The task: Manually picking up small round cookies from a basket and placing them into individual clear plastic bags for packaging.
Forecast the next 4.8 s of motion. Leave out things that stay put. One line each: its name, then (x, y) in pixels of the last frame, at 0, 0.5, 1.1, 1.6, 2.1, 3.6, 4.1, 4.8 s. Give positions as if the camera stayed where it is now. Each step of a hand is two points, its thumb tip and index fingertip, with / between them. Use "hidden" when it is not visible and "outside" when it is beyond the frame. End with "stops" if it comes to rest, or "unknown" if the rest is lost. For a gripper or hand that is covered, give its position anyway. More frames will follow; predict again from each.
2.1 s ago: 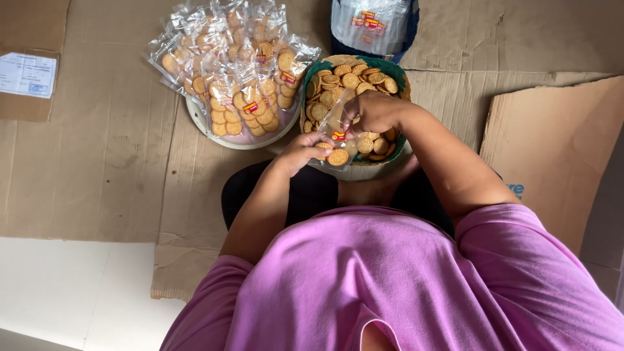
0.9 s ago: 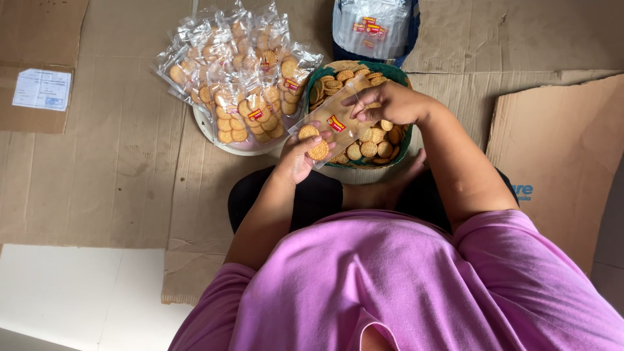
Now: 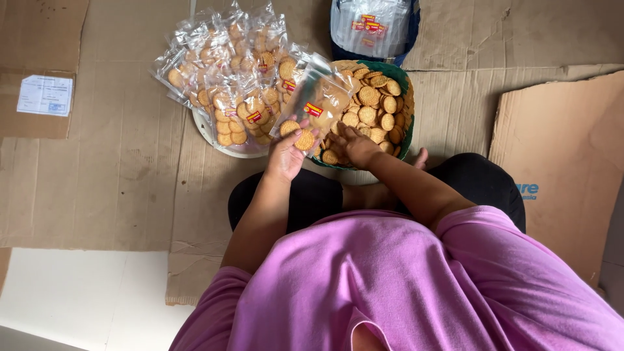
clear plastic bag with red and yellow label: (313, 107) (311, 108) (316, 111) (321, 120) (326, 121) (316, 116) (319, 118) (319, 123)
small round cookie: hidden (360, 130) (371, 104) (364, 81) (320, 125) (300, 122) (302, 125) (304, 128)
left hand: (300, 130)/(294, 115) (297, 129)/(291, 114) (301, 132)/(296, 117) (306, 135)/(303, 120) (311, 136)/(309, 126) (295, 123)/(299, 123) (299, 129)/(300, 128) (302, 130)/(302, 129)
right hand: (338, 162)/(333, 134) (362, 137)/(360, 116) (378, 103)/(373, 95) (366, 85)/(377, 76) (351, 119)/(354, 110) (362, 132)/(363, 128) (364, 146)/(373, 138) (376, 91)/(378, 86)

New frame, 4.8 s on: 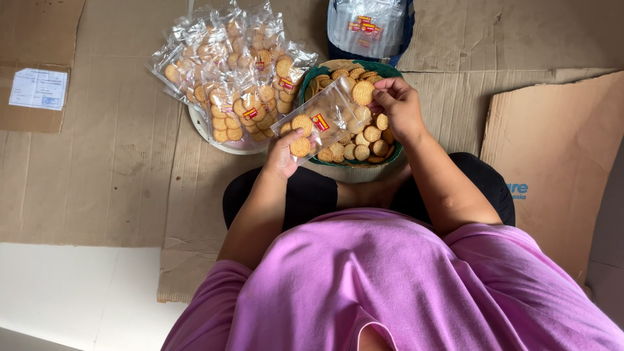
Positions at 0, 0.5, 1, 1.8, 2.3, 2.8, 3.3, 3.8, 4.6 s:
clear plastic bag with red and yellow label: (318, 121) (322, 122) (325, 126) (323, 129) (323, 132) (323, 136) (322, 134) (318, 122) (316, 122)
small round cookie: (364, 93) (331, 119) (332, 127) (329, 126) (326, 137) (316, 146) (315, 145) (311, 139) (306, 139)
left hand: (301, 128)/(301, 127) (304, 130)/(306, 128) (307, 133)/(308, 129) (307, 132)/(303, 119) (309, 133)/(307, 116) (312, 138)/(308, 119) (313, 138)/(307, 127) (307, 129)/(302, 121) (299, 132)/(296, 124)
right hand: (375, 90)/(377, 86) (349, 119)/(349, 105) (346, 129)/(341, 119) (342, 137)/(334, 113) (341, 139)/(336, 126) (349, 148)/(330, 135) (346, 147)/(328, 133) (357, 124)/(357, 125) (373, 138)/(371, 127)

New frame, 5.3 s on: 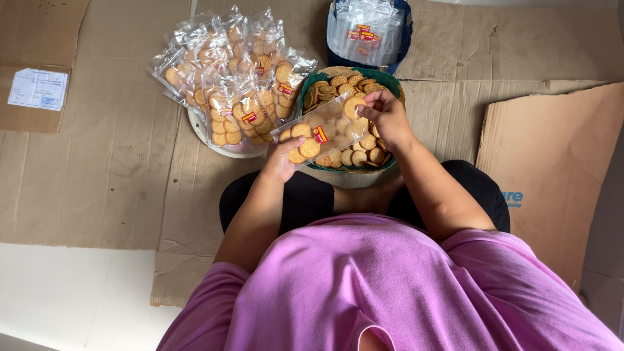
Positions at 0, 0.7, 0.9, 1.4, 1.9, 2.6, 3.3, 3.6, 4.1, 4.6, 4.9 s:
clear plastic bag with red and yellow label: (318, 133) (322, 138) (323, 139) (323, 138) (319, 134) (308, 123) (309, 127) (309, 127) (311, 128) (315, 132) (317, 133)
small round cookie: (355, 108) (330, 138) (330, 138) (327, 134) (319, 128) (302, 120) (304, 124) (305, 123) (307, 124) (312, 126) (315, 127)
small round cookie: hidden hidden hidden hidden hidden hidden hidden hidden (379, 111) (355, 105) (346, 124)
left hand: (307, 137)/(301, 128) (314, 143)/(306, 132) (315, 145)/(307, 129) (316, 145)/(309, 128) (311, 142)/(306, 132) (291, 134)/(291, 127) (292, 136)/(293, 130) (293, 136)/(292, 130) (295, 136)/(294, 130) (301, 138)/(298, 131) (304, 139)/(299, 133)
right hand: (356, 107)/(364, 102) (338, 146)/(342, 139) (338, 144)/(342, 137) (337, 138)/(337, 132) (335, 135)/(333, 129) (351, 158)/(344, 138) (353, 153)/(351, 141) (361, 148)/(361, 140) (385, 96)/(380, 89) (357, 105)/(362, 93) (347, 110)/(342, 111)

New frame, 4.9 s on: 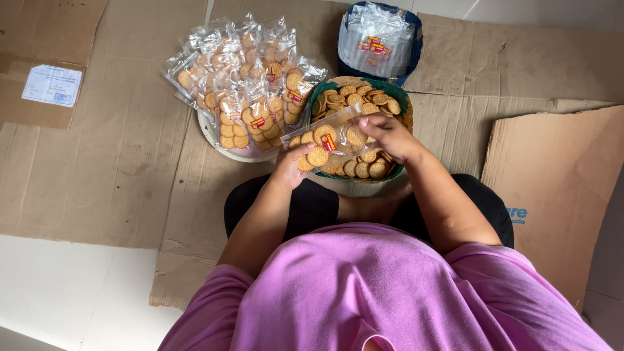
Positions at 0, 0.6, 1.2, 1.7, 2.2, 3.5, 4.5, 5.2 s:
clear plastic bag with red and yellow label: (327, 141) (326, 145) (330, 145) (334, 164) (329, 148) (320, 143) (333, 151) (337, 158)
small round cookie: (357, 135) (339, 148) (340, 147) (345, 163) (337, 150) hidden hidden hidden
small round cookie: hidden hidden hidden hidden hidden (372, 143) (362, 102) (341, 143)
left hand: (313, 147)/(308, 140) (315, 149)/(309, 140) (300, 135)/(315, 137) (339, 177)/(339, 164) (328, 157)/(328, 151) (323, 154)/(320, 145) (334, 164)/(331, 152) (340, 170)/(338, 157)
right hand: (358, 120)/(353, 122) (345, 152)/(336, 140) (354, 144)/(347, 132) (347, 151)/(342, 148) (369, 168)/(371, 153) (369, 152)/(374, 132) (365, 104)/(368, 94) (345, 148)/(343, 136)

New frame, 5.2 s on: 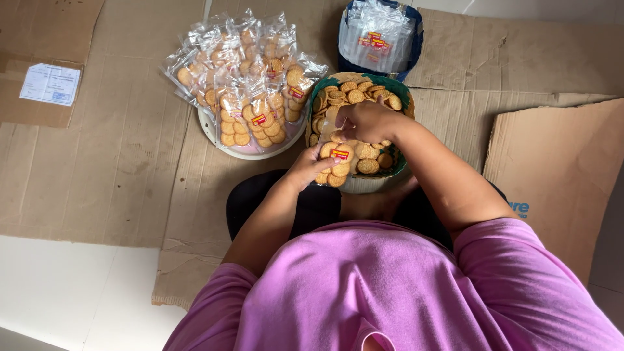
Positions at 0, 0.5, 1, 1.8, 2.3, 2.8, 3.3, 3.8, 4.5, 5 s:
small round cookie: (340, 136) (333, 140) (319, 136) (317, 137) (320, 136) (325, 140) (328, 141) (329, 142) (328, 142) (323, 137)
small round cookie: hidden hidden hidden hidden (382, 107) (355, 87) (345, 99) (345, 109) (346, 134) (339, 134)
left hand: (339, 163)/(337, 150) (341, 160)/(338, 148) (332, 147)/(330, 143) (329, 146)/(324, 136) (334, 148)/(330, 135) (333, 153)/(336, 138) (341, 156)/(338, 141) (341, 156)/(338, 144) (340, 156)/(337, 143) (334, 152)/(331, 139)
right hand: (344, 140)/(342, 128) (333, 135)/(334, 131) (324, 106)/(314, 100) (365, 150)/(368, 145) (379, 107)/(380, 102) (364, 91)/(366, 77) (347, 97)/(345, 87) (345, 105)/(341, 98) (341, 137)/(337, 136) (330, 131)/(333, 123)

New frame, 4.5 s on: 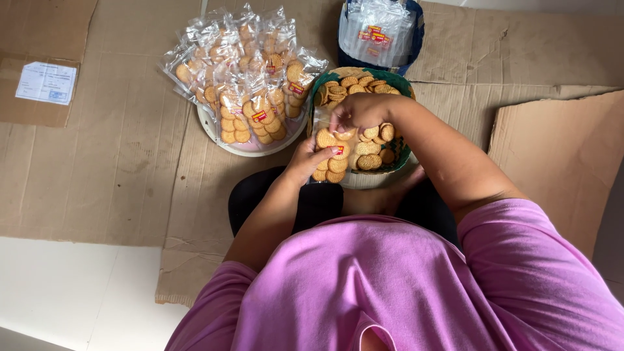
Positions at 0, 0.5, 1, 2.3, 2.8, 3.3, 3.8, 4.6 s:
clear plastic bag with red and yellow label: (332, 146) (329, 145) (329, 153) (336, 164) (341, 163) (346, 166) (339, 163) (340, 165)
small round cookie: (344, 131) (337, 130) (335, 137) (340, 148) stops
left hand: (338, 152)/(335, 140) (332, 149)/(329, 136) (333, 150)/(332, 141) (327, 142)/(325, 144) (324, 144)/(322, 142) (325, 141)/(323, 141) (329, 133)/(326, 135) (320, 126)/(324, 138)
right hand: (339, 133)/(335, 132) (328, 128)/(331, 119) (335, 135)/(329, 131) (342, 133)/(343, 140) (345, 135)/(347, 143) (339, 133)/(342, 142) (333, 133)/(335, 135) (332, 130)/(335, 133)

